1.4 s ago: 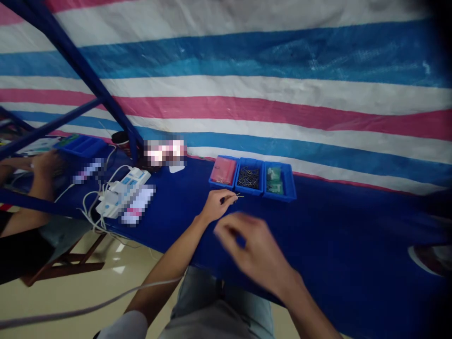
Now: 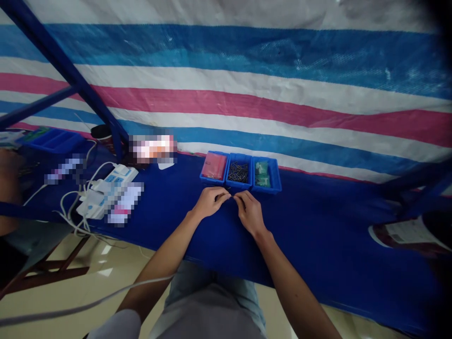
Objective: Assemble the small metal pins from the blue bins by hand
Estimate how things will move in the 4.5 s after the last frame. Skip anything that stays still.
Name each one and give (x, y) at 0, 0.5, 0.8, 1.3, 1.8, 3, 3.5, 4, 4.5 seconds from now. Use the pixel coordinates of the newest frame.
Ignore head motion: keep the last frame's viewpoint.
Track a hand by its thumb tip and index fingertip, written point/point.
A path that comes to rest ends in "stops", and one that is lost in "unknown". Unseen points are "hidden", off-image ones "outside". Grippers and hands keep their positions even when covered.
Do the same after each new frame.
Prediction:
small metal pin: (232, 196) (233, 198) (233, 198) (231, 198) (233, 197) (230, 199) (243, 177) hidden hidden
left hand: (229, 196)/(228, 201) (231, 196)/(229, 202) (232, 198)/(232, 199) (231, 196)/(231, 199) (231, 197)/(231, 199) (228, 195)/(223, 204) (218, 189)/(214, 195) (226, 198)/(226, 195) (224, 197)/(224, 194)
right hand: (236, 198)/(232, 200) (236, 200)/(233, 199) (236, 200)/(233, 199) (235, 200)/(230, 199) (235, 200)/(232, 199) (235, 201)/(230, 201) (247, 178)/(245, 173) (240, 196)/(236, 197) (227, 199)/(223, 193)

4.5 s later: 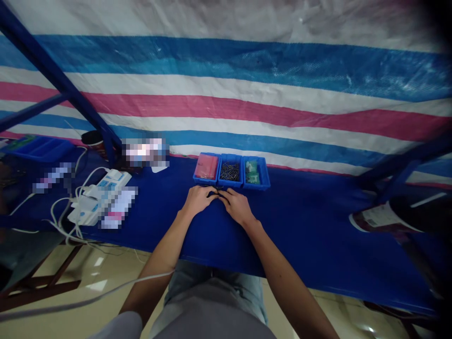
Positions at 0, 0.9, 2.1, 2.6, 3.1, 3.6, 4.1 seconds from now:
left hand: (217, 195)/(217, 192) (219, 194)/(219, 192) (224, 200)/(227, 199) stops
right hand: (220, 197)/(217, 192) (232, 200)/(227, 198) (229, 201)/(226, 199) (229, 198)/(223, 196) (228, 200)/(221, 197) (228, 198)/(223, 196) (228, 197)/(227, 200)

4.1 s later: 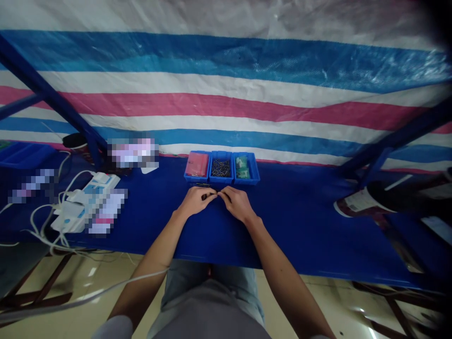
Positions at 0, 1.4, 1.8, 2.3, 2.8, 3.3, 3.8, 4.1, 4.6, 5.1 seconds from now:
left hand: (216, 195)/(217, 196) (215, 194)/(216, 196) (215, 193)/(215, 198) (214, 193)/(214, 199) (216, 194)/(216, 195) (215, 194)/(216, 197) (215, 193)/(216, 196) (215, 193)/(216, 196) (215, 192)/(215, 196) (203, 184)/(203, 185)
right hand: (220, 193)/(219, 196) (219, 193)/(219, 198) (219, 193)/(216, 196) (219, 194)/(216, 195) (219, 193)/(214, 193) (220, 193)/(214, 193) (220, 193)/(216, 192) (219, 193)/(215, 193) (222, 189)/(222, 196) (241, 179)/(239, 176)

